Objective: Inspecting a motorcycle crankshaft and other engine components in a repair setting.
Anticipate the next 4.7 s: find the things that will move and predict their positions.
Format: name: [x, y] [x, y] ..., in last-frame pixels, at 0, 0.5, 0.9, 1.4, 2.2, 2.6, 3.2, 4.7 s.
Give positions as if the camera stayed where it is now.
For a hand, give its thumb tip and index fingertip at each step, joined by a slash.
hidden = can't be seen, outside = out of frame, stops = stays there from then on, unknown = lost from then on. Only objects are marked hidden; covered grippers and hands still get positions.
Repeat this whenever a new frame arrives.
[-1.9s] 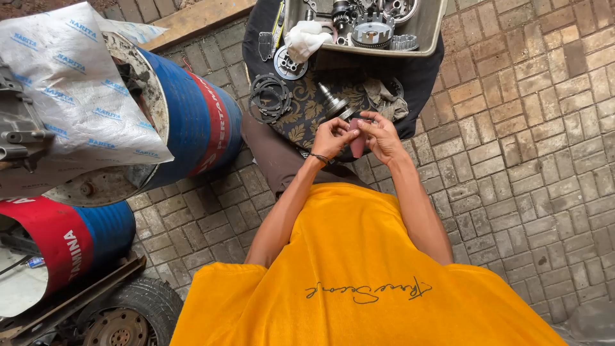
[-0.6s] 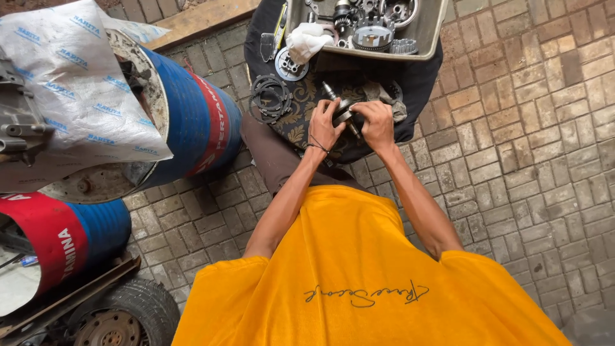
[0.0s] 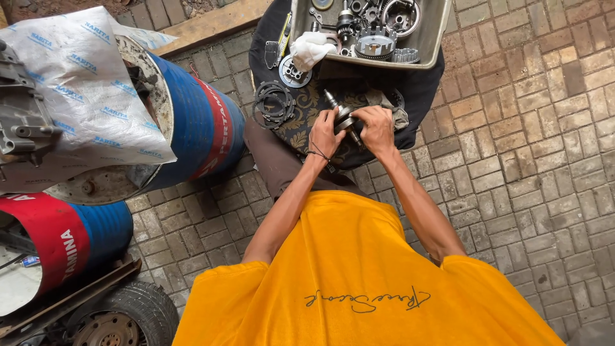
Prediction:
left hand: [343, 132]/[338, 109] [344, 132]/[332, 113] [343, 131]/[337, 109] [344, 131]/[337, 107] [349, 129]/[346, 109] [348, 135]/[345, 107] [357, 129]/[356, 104] [357, 129]/[357, 103]
right hand: [366, 116]/[351, 116] [368, 115]/[352, 115] [362, 120]/[345, 120] [353, 124]/[342, 123] [362, 121]/[347, 119] [365, 122]/[350, 120] [369, 119]/[355, 115] [366, 117]/[357, 116]

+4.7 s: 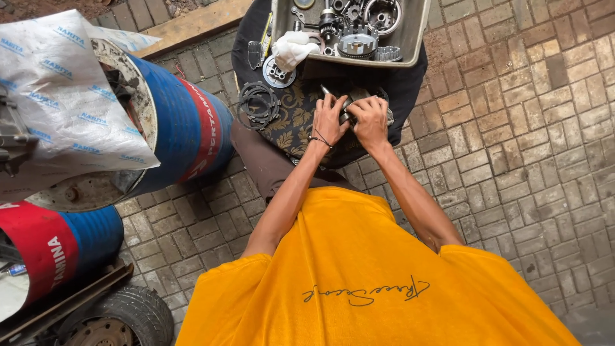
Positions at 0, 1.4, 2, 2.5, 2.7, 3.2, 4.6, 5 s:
steel crankshaft: [345, 111] [338, 118] [338, 120] [338, 120] [337, 120] [338, 119] [332, 121] [327, 124]
left hand: [347, 124]/[346, 98] [342, 128]/[338, 99] [343, 129]/[341, 104] [342, 129]/[339, 104] [342, 130]/[339, 104] [342, 130]/[341, 105] [335, 133]/[330, 114] [324, 141]/[318, 122]
right hand: [356, 111]/[347, 110] [358, 117]/[343, 117] [353, 122]/[337, 124] [355, 119]/[339, 117] [357, 118]/[342, 116] [351, 122]/[336, 123] [345, 126]/[334, 124] [345, 122]/[336, 119]

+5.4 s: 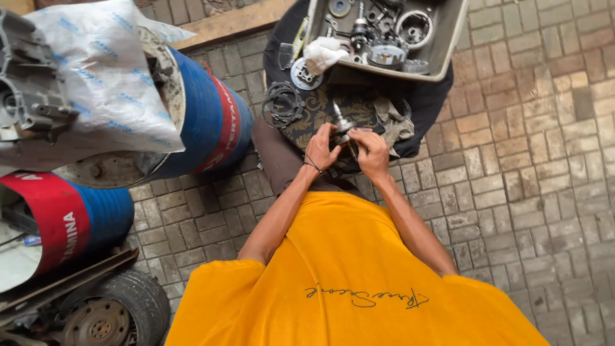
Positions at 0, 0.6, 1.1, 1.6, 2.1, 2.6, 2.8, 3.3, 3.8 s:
left hand: [340, 147]/[336, 129] [343, 146]/[335, 129] [348, 138]/[345, 126] [349, 145]/[343, 130] [350, 142]/[348, 131] [349, 148]/[342, 131] stops
right hand: [356, 137]/[347, 133] [358, 135]/[350, 131] [353, 142]/[344, 136] [356, 135]/[350, 124] [349, 139]/[347, 127] [359, 135]/[356, 123] [353, 143]/[349, 131] [347, 142]/[346, 130] [348, 139]/[348, 125]

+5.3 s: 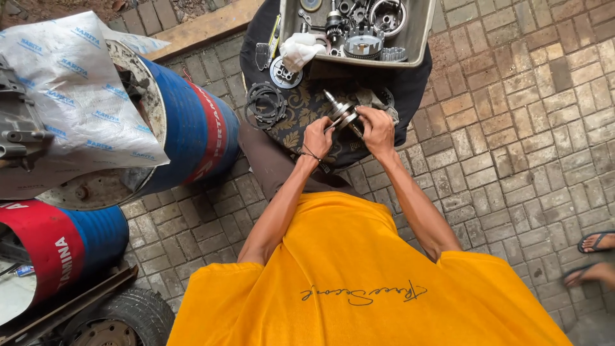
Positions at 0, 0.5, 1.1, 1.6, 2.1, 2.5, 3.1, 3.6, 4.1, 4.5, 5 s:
steel crankshaft: [344, 116] [340, 119] [336, 120] [325, 126] stops
left hand: [334, 129]/[333, 126] [326, 133]/[325, 131] [318, 137]/[317, 135] [317, 143]/[309, 128] [329, 139]/[319, 123] stops
right hand: [360, 115]/[356, 109] [357, 121]/[351, 115] [349, 116]/[342, 108] [339, 121]/[334, 114] [338, 124]/[331, 118] [338, 129]/[326, 125] [333, 137]/[322, 137] [334, 135]/[324, 134] [341, 129]/[329, 126] [342, 122]/[334, 115] [342, 119]/[334, 114]

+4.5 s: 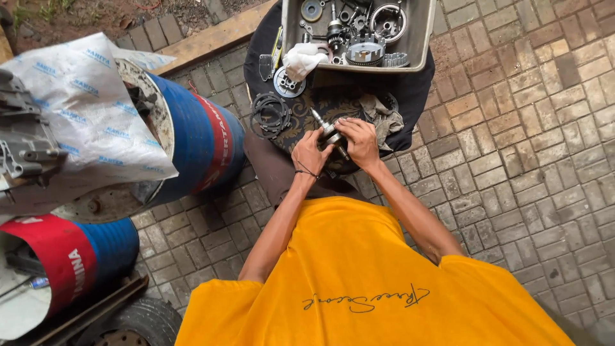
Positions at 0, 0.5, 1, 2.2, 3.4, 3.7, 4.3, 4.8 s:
steel crankshaft: [330, 134] [330, 135] [327, 134] [331, 131] [339, 124] stops
reddish sandpaper piece: [343, 124] [341, 122] [339, 120] [361, 149] [362, 129] [362, 129] [362, 129] hidden
dirty grey rag: [383, 118] [383, 118] [383, 118] [383, 118] [371, 117] [349, 137] [347, 149] [351, 135]
left hand: [331, 147]/[323, 131] [331, 147]/[324, 132] [331, 146]/[323, 132] [330, 147]/[319, 132] [344, 137]/[333, 120] stops
right hand: [342, 130]/[333, 125] [341, 128]/[334, 123] [337, 130]/[325, 129] [356, 137]/[360, 131] [381, 125]/[382, 124] [350, 138]/[351, 133] [354, 146]/[350, 145] [353, 140]/[357, 137]

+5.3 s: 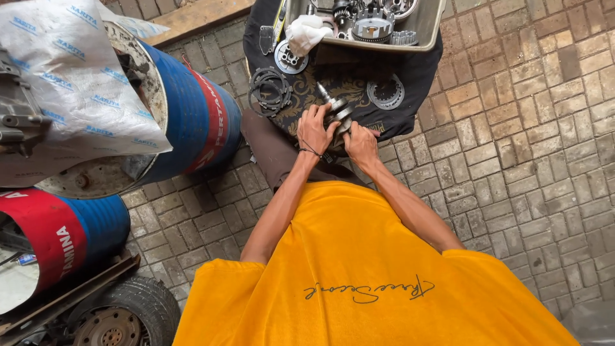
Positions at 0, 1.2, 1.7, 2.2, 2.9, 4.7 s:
dirty grey rag: [343, 136] [353, 125] [358, 124] [367, 130] [355, 146] [380, 146]
left hand: [339, 124]/[329, 106] [352, 115]/[350, 116] [320, 102]/[360, 107] [334, 125]/[370, 125] [325, 118]/[368, 119] [257, 115]/[317, 69]
right hand: [344, 135]/[352, 133] [359, 123]/[350, 111] [359, 125]/[354, 109] [372, 116]/[367, 128] [351, 150]/[356, 143] [371, 141]/[379, 161]

